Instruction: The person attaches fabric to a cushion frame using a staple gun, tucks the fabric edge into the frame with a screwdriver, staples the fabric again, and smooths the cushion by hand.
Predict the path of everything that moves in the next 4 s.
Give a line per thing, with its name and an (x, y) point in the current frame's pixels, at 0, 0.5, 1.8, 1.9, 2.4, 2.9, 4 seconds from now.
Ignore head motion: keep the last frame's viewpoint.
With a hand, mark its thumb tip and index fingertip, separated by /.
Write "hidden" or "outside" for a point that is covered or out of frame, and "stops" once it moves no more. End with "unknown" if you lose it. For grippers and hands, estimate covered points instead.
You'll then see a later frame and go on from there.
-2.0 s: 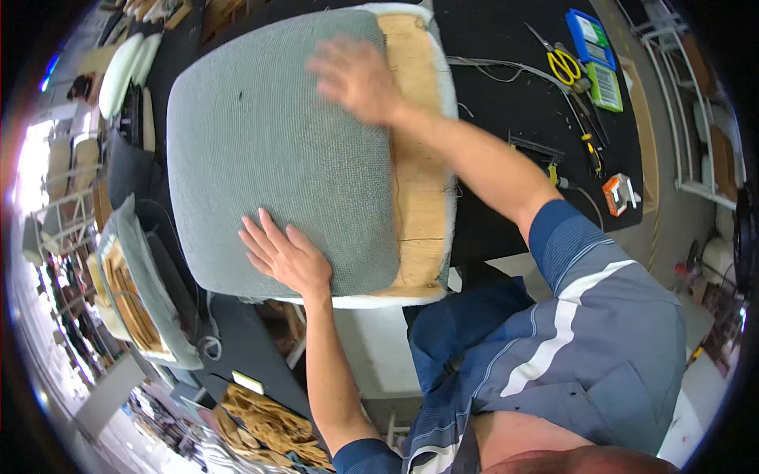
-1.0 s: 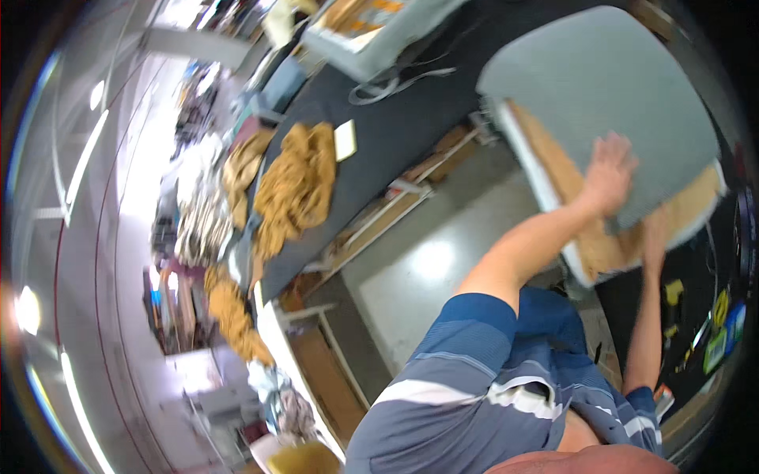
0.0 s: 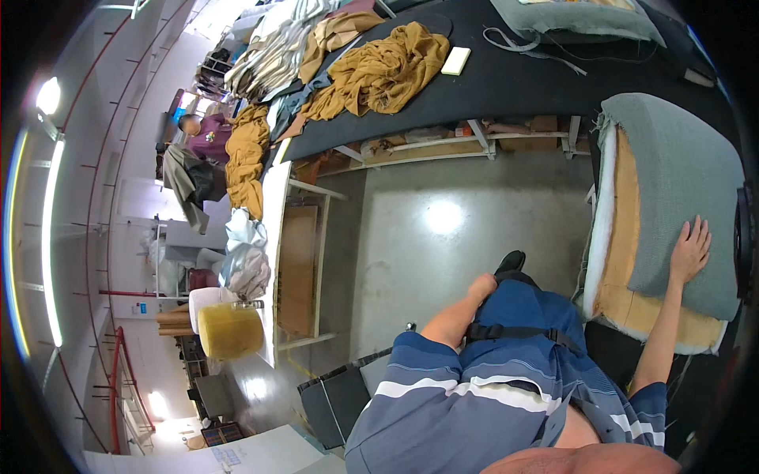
left hand: (495, 282)/(495, 283) (498, 276)/(496, 278) (501, 280)/(501, 281) (502, 279)/(501, 280) (506, 277)/(507, 277) (505, 283)/(506, 283) (502, 248)/(505, 249)

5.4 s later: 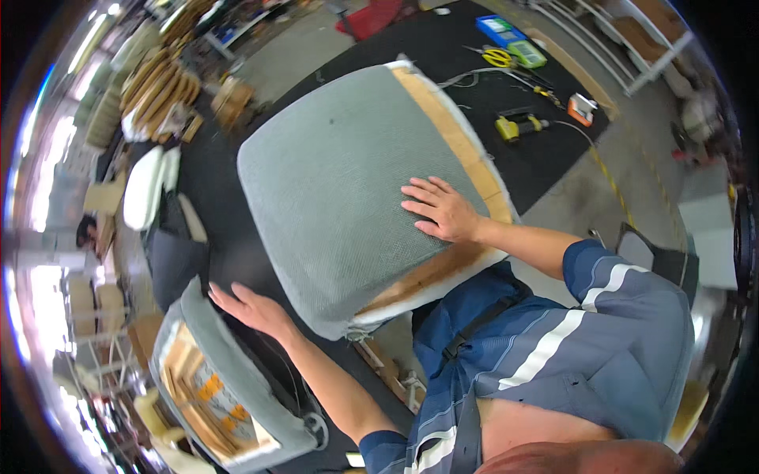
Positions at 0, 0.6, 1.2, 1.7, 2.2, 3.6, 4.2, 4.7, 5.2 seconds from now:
grey fabric-covered seat cushion on wooden frame: (368, 196) (374, 193) (390, 182) (384, 175) (392, 168) (381, 250) stops
left hand: (242, 287)/(221, 284) (298, 222)/(283, 210) (325, 187)/(301, 184) (325, 191)/(300, 187) (328, 178)/(304, 172) (493, 395)/(492, 393) (498, 385)/(493, 396) (533, 448)/(534, 450) (457, 347)/(447, 344)
right hand: (420, 225)/(407, 206) (407, 211)/(401, 188) (409, 77)/(405, 75) (359, 82)/(361, 72) (427, 148)/(426, 132) (325, 208)/(306, 198) (294, 204)/(289, 193) (296, 184)/(289, 175) (305, 210)/(295, 201)

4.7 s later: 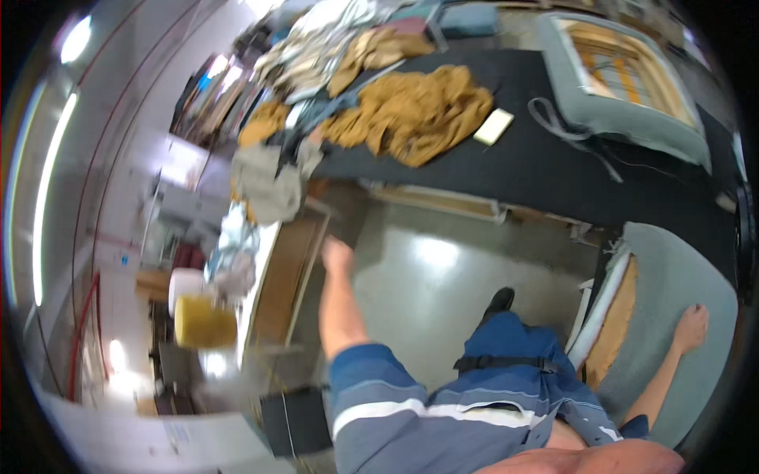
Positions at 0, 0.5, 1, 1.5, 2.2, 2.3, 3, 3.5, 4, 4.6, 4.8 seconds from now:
left hand: (342, 244)/(338, 242) (501, 285)/(507, 280) (487, 306)/(490, 304) (495, 305)/(496, 302) stops

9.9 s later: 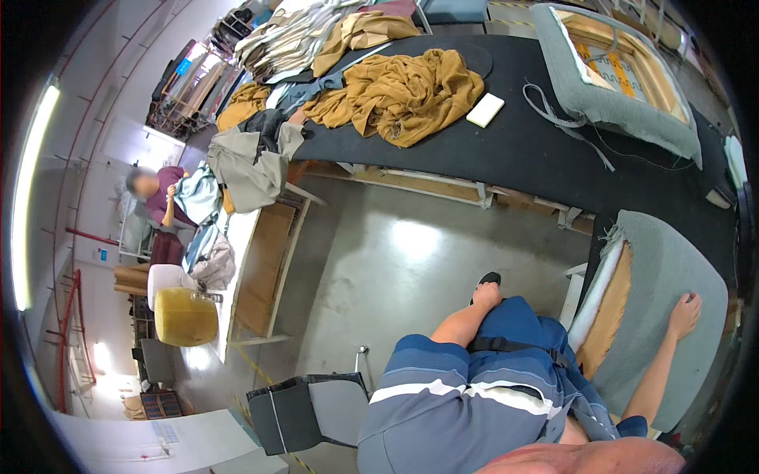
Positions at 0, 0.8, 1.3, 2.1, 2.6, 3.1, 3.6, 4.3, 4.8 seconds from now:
grey fabric-covered seat cushion on wooden frame: (652, 318) (652, 318) (652, 318) (649, 341) (639, 334) (632, 343) (653, 316) (658, 326) (657, 323)
left hand: (497, 294)/(493, 290) (498, 292)/(496, 290) (512, 287)/(509, 287) (510, 257)/(512, 258) (553, 251)/(541, 256) (588, 267)/(580, 273) (625, 213)/(622, 221) (645, 340)/(666, 334) (566, 461)/(572, 473)
right hand: (689, 296)/(695, 295) (689, 295)/(695, 293) (693, 314)/(697, 312) (564, 421)/(567, 429) (549, 409)/(535, 402) (532, 412)/(530, 394) (558, 356)/(540, 346) (417, 367)/(418, 356) (435, 358)/(436, 342)

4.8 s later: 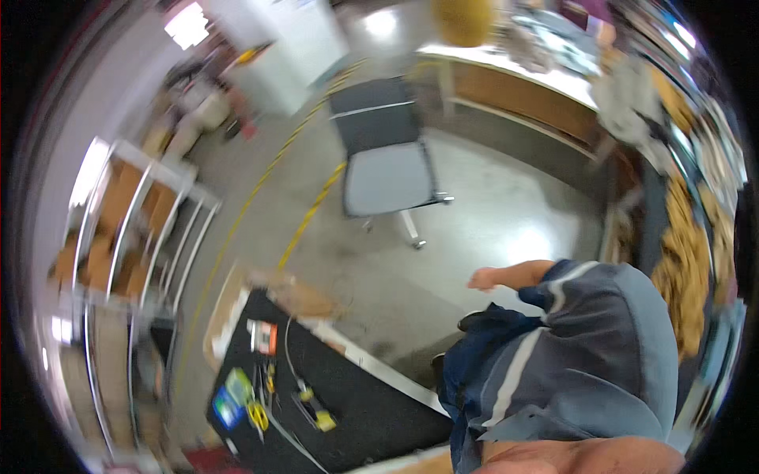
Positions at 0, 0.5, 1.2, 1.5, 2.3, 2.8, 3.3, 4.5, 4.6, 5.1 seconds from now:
left hand: (315, 412)/(298, 416) (296, 394)/(285, 393) outside outside outside (516, 374)/(522, 380) (502, 362)/(509, 363) (514, 329)/(519, 331) (519, 332)/(523, 331) (508, 345)/(513, 343)
right hand: (466, 289)/(481, 291) (483, 308)/(494, 311) (456, 287)/(465, 288) (426, 251)/(429, 251) (320, 377)/(321, 375) (317, 399)/(315, 398) (323, 405)/(322, 404) (294, 426)/(295, 425) stops

